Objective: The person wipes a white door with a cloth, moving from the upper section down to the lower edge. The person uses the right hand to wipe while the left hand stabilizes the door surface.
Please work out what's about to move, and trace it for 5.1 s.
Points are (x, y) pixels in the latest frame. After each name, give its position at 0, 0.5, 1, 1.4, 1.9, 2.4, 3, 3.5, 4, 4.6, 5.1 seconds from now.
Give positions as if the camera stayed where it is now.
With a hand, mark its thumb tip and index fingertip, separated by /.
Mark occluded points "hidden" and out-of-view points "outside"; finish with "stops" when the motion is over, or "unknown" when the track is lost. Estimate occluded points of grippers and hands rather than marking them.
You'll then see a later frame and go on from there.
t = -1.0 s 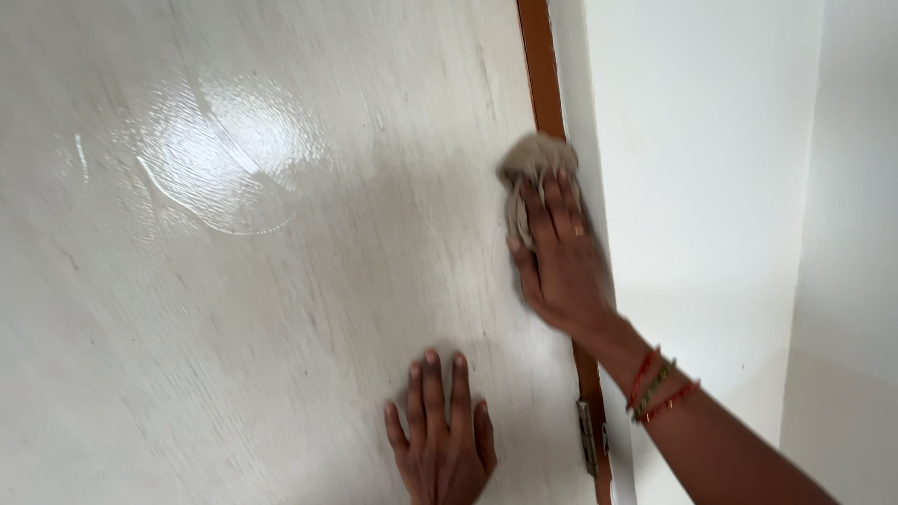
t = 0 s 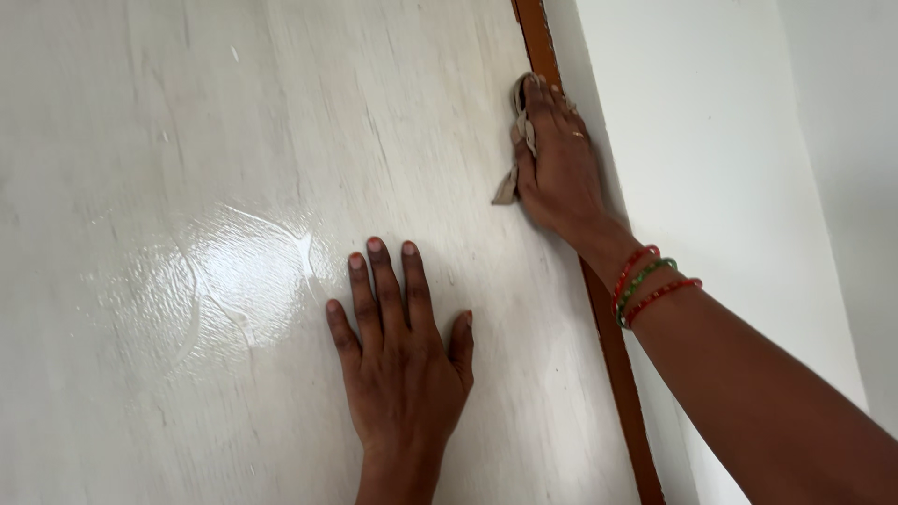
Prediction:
beige cleaning cloth: (528, 129) (550, 227) (520, 42) outside (425, 28) outside (95, 28) outside outside outside (334, 46)
left hand: (461, 313)/(405, 253) (476, 261)/(424, 167) (466, 163)/(393, 57) (473, 153)/(396, 49) (413, 142)/(397, 72) (65, 125)/outside (85, 153)/outside outside outside outside outside
right hand: (519, 135)/(534, 82) (547, 236)/(552, 176) (529, 63)/(526, 49) outside (432, 55)/(408, 13) outside (88, 72)/(31, 2) (428, 22)/outside outside (81, 33)/outside (322, 59)/(328, 11)

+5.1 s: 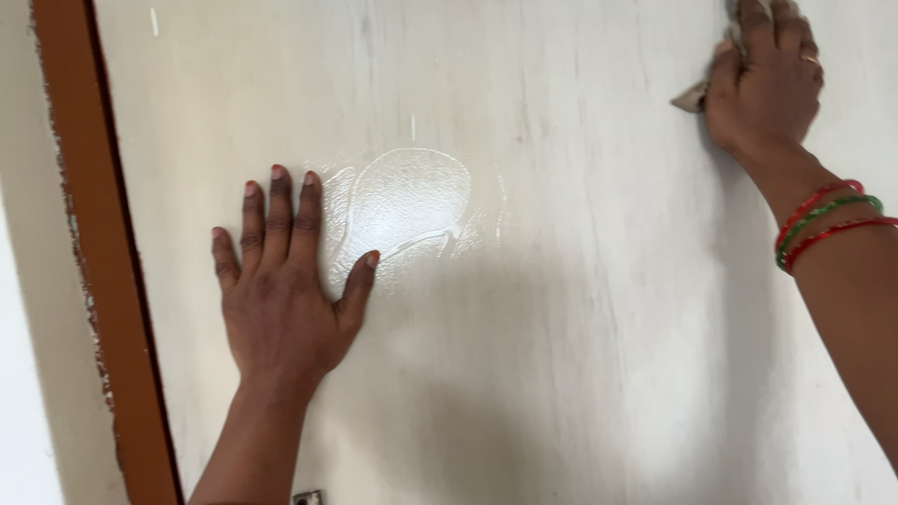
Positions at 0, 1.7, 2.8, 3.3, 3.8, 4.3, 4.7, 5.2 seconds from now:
beige cleaning cloth: (739, 39) (529, 109) (146, 157) (537, 101) (617, 106) (248, 120) (141, 299) (401, 174)
left hand: (370, 251)/(307, 176) (309, 283)/(242, 219) (239, 282)/(20, 202) (247, 284)/(153, 225) (249, 365)/(167, 309) (212, 383)/(41, 332) (231, 401)/(26, 331) (209, 376)/(129, 314)
right hand: (724, 55)/(740, 5) (557, 69)/(565, 90) (147, 214)/(79, 155) (523, 112)/(509, 65) (585, 122)/(612, 64) (213, 168)/(207, 84) (129, 387)/(68, 319) (392, 217)/(366, 148)

